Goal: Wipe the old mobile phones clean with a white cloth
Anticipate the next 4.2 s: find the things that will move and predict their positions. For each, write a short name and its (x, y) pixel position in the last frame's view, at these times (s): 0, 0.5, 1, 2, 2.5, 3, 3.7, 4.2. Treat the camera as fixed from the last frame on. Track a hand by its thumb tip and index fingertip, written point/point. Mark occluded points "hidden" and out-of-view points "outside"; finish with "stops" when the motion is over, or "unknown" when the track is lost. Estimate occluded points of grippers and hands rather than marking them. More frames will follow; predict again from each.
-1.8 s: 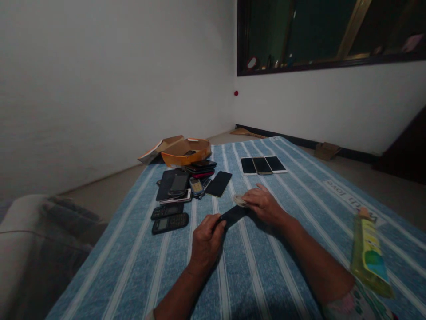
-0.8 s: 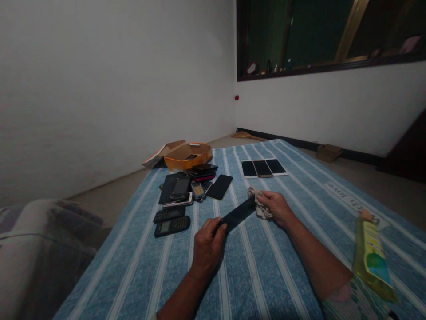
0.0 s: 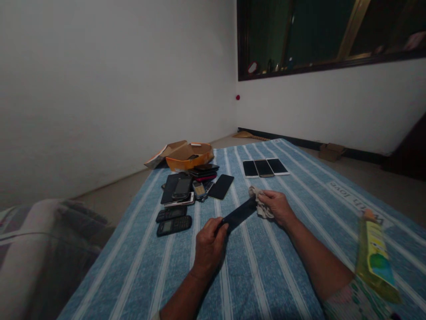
white cloth: (262, 206) (263, 207) (262, 208) (264, 204) (261, 201) (258, 197) (248, 199) (245, 199)
left hand: (225, 224)/(228, 224) (225, 225)/(227, 225) (225, 225)/(227, 228) (227, 210)/(227, 223) (230, 210)/(234, 219) stops
right hand: (257, 196)/(254, 194) (257, 197)/(254, 195) (256, 197)/(252, 196) (261, 193)/(258, 192) (259, 193)/(256, 193) (258, 194)/(254, 195) (251, 202)/(245, 202) (249, 202)/(243, 204)

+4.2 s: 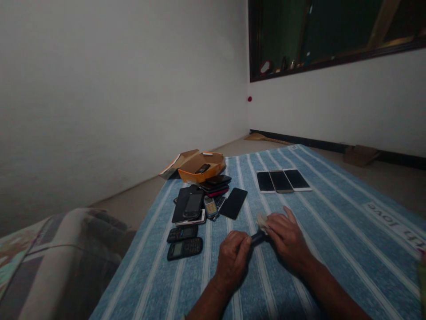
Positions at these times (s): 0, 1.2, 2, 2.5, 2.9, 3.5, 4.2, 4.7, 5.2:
dark blue smartphone: (259, 237) (255, 240) (254, 242) stops
white cloth: (263, 223) (257, 224) (258, 226) (257, 226) (258, 225) (258, 225) (258, 225) (254, 230) (255, 229)
yellow-backed smartphone: (234, 203) (246, 202) (241, 202) (234, 205) (231, 205) (237, 210) stops
left hand: (248, 238)/(252, 248) (245, 210)/(240, 190) (247, 212)/(234, 191) (232, 196)/(240, 197) (226, 195)/(240, 193) (245, 202)/(234, 193) (240, 206)/(235, 207) (248, 243)/(252, 248) (247, 243)/(252, 246)
right hand: (268, 228)/(261, 230) (265, 229)/(260, 235) (265, 231)/(260, 234) (265, 232)/(259, 233) (265, 232)/(260, 233) (265, 231)/(260, 232) (265, 231)/(260, 232) (263, 236)/(256, 238) (261, 234)/(256, 235)

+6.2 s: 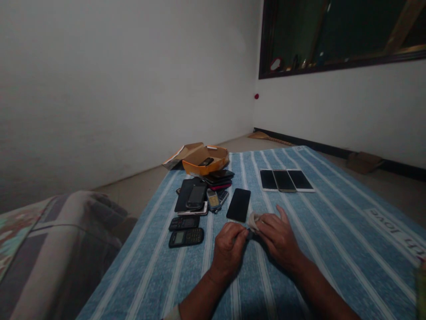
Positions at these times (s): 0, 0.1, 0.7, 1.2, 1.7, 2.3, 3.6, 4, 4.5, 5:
dark blue smartphone: (252, 234) (252, 236) (251, 234) (255, 230) (258, 228) (252, 232) (258, 228) (258, 227) (256, 226) (254, 228)
white cloth: (254, 222) (249, 223) (250, 223) (265, 218) (282, 227) (255, 220) (282, 227) (280, 225) (278, 224) (264, 215)
right hand: (260, 229)/(254, 228) (256, 231)/(249, 230) (257, 229)/(251, 230) (268, 221)/(264, 222) (277, 215)/(273, 215) (262, 224)/(256, 226) (277, 215)/(274, 213) (277, 211)/(274, 212) (275, 211)/(271, 213) (269, 218)/(263, 218)

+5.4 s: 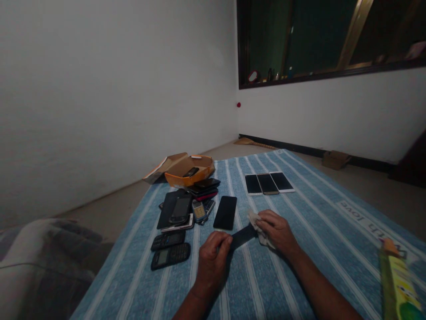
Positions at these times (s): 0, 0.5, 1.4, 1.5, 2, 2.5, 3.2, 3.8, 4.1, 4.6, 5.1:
dark blue smartphone: (242, 236) (244, 236) (241, 243) (240, 250) (243, 243) (246, 239) (246, 240) (244, 242) (247, 243) (233, 262) (212, 286)
white cloth: (260, 229) (267, 231) (246, 229) (238, 235) (257, 235) (267, 231) (268, 236) (268, 239) (270, 237) (237, 247) (215, 266)
left hand: (228, 237)/(232, 245) (228, 238)/(232, 245) (232, 248)/(238, 253) (232, 248)/(239, 253) (233, 248)/(238, 253) (231, 247)/(237, 252) (231, 247)/(237, 252) (227, 246)/(233, 251) (232, 249)/(238, 255) (228, 255)/(236, 253) (213, 265)/(220, 269)
right hand: (257, 221)/(254, 225) (262, 217)/(259, 216) (252, 232)/(245, 228) (246, 238)/(239, 237) (256, 226)/(254, 231) (264, 213)/(262, 221) (263, 220)/(259, 220) (262, 221)/(258, 220) (263, 218)/(259, 218) (236, 239)/(235, 250) (213, 260)/(216, 275)

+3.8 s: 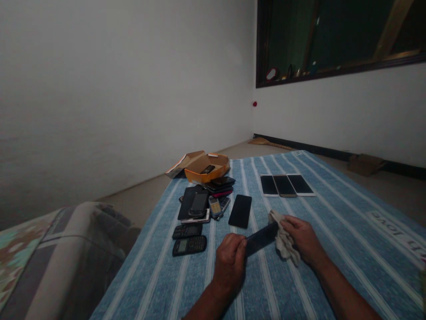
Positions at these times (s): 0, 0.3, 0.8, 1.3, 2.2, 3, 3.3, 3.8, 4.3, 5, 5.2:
dark blue smartphone: (260, 239) (263, 241) (250, 256) (231, 275) (235, 257) (233, 256) (231, 262) (229, 262) (226, 257) (230, 264) (230, 264)
white cloth: (285, 240) (288, 238) (254, 242) (234, 257) (256, 253) (254, 248) (237, 234) (245, 252) (238, 250) (245, 249) (245, 247)
left hand: (242, 240)/(249, 247) (248, 244)/(253, 250) (246, 249)/(253, 248) (231, 256)/(237, 260) (228, 251)/(229, 258) (222, 244)/(228, 244) (224, 246)/(229, 248) (224, 246)/(230, 248) (222, 245)/(228, 248) (225, 248)/(232, 250) (224, 249)/(231, 250)
right hand: (278, 221)/(274, 220) (280, 218)/(276, 217) (254, 235)/(253, 245) (233, 251)/(235, 265) (249, 232)/(246, 236) (250, 226)/(247, 233) (243, 234)/(235, 235) (242, 231)/(236, 234) (242, 232)/(238, 240) (244, 227)/(238, 229) (246, 225)/(240, 230)

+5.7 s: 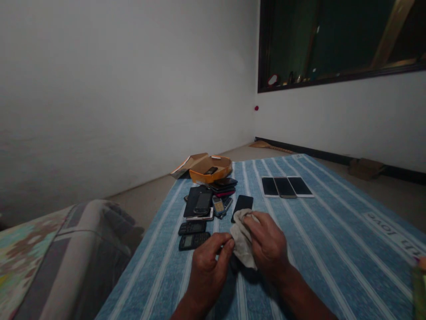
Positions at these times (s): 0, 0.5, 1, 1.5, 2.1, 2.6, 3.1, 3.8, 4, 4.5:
dark blue smartphone: (236, 263) (242, 252) (239, 255) (237, 257) (240, 252) (240, 251) (241, 249) (241, 252) (241, 248) (239, 255)
white cloth: (242, 240) (252, 223) (237, 228) (238, 232) (251, 238) (250, 235) (257, 225) (248, 228) (253, 239) (244, 232)
left hand: (231, 241)/(237, 243) (233, 244)/(239, 247) (234, 247)/(241, 255) (232, 243)/(239, 244) stops
right hand: (256, 225)/(242, 218) (267, 219)/(253, 209) (240, 240)/(228, 237) (244, 240)/(228, 240) (248, 229)/(241, 232) (250, 227)/(243, 230) (259, 219)/(254, 226) (250, 220)/(247, 231) (252, 219)/(250, 232) (244, 229)/(238, 234)

